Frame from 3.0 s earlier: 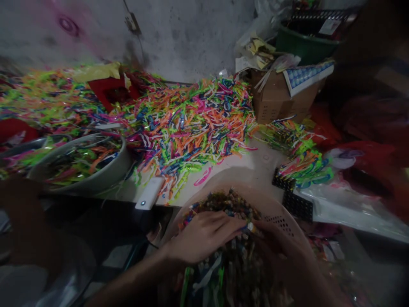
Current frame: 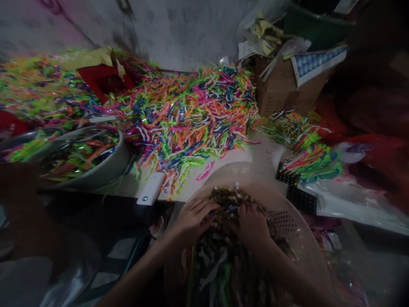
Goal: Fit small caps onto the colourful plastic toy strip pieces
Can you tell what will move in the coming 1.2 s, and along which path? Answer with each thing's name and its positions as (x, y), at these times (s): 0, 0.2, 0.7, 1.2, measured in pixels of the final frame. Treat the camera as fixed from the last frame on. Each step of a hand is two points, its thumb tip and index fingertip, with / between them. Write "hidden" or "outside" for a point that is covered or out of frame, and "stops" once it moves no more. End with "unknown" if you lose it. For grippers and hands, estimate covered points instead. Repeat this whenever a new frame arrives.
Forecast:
right hand: (226, 220)/(241, 211) (230, 221)/(239, 210) (240, 226)/(232, 212) (241, 225)/(226, 212)

